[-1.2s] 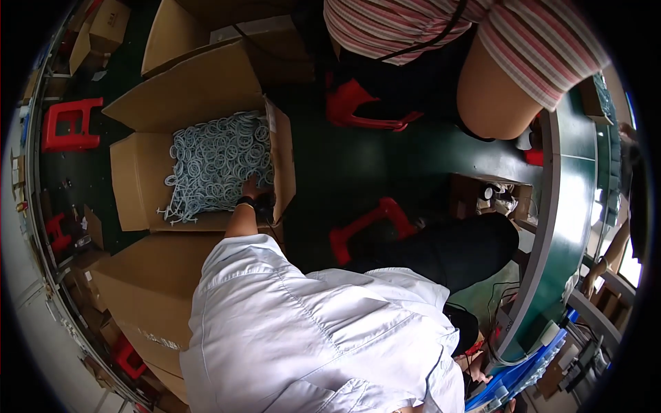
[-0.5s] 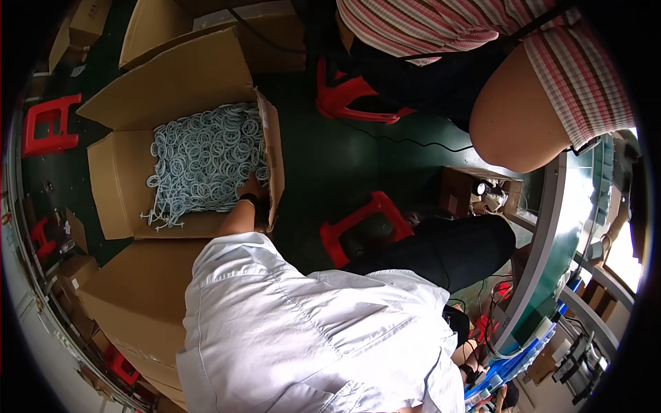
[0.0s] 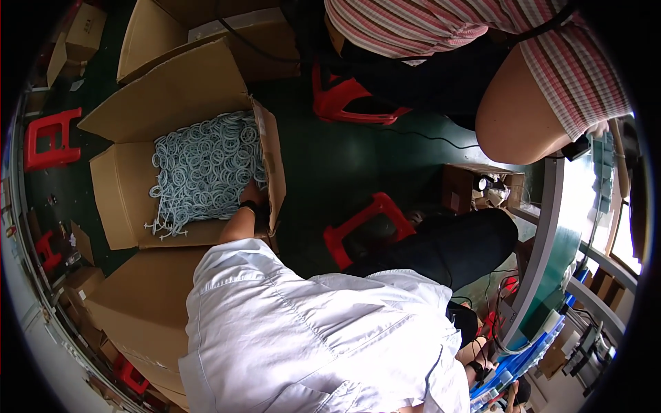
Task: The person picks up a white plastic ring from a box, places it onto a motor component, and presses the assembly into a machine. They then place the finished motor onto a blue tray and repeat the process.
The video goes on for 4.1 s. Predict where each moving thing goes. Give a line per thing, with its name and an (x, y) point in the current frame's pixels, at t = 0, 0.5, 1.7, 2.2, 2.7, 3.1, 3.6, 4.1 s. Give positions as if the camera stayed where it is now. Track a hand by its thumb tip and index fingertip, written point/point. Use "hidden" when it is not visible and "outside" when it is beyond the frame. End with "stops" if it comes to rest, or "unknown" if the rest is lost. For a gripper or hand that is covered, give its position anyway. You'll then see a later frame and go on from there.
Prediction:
bunch of white plastic rings: hidden (228, 178) (342, 154) (532, 342) (525, 354) stops
left hand: (269, 190)/(251, 176) (241, 188)/(225, 171) (348, 178)/(351, 146) (523, 347)/(538, 331) (525, 356)/(532, 341) (531, 354)/(543, 340) (551, 231)/(559, 225) (550, 228)/(559, 219)

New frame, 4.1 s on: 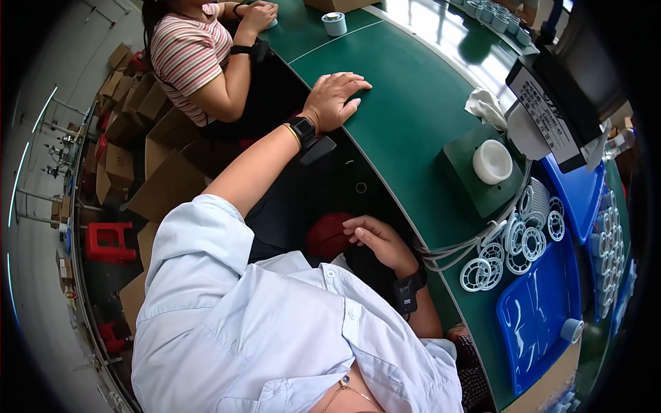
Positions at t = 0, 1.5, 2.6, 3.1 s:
white plastic ring: hidden (326, 251) (245, 224) (254, 208)
white plastic ring: hidden (253, 188) (382, 191) (377, 191)
left hand: (360, 101)/(369, 86) (236, 229)/(242, 225) (244, 222)/(243, 224) (254, 208)/(257, 205)
right hand: (356, 231)/(344, 225) (324, 249)/(322, 246) (378, 199)/(388, 188) (380, 192)/(385, 186)

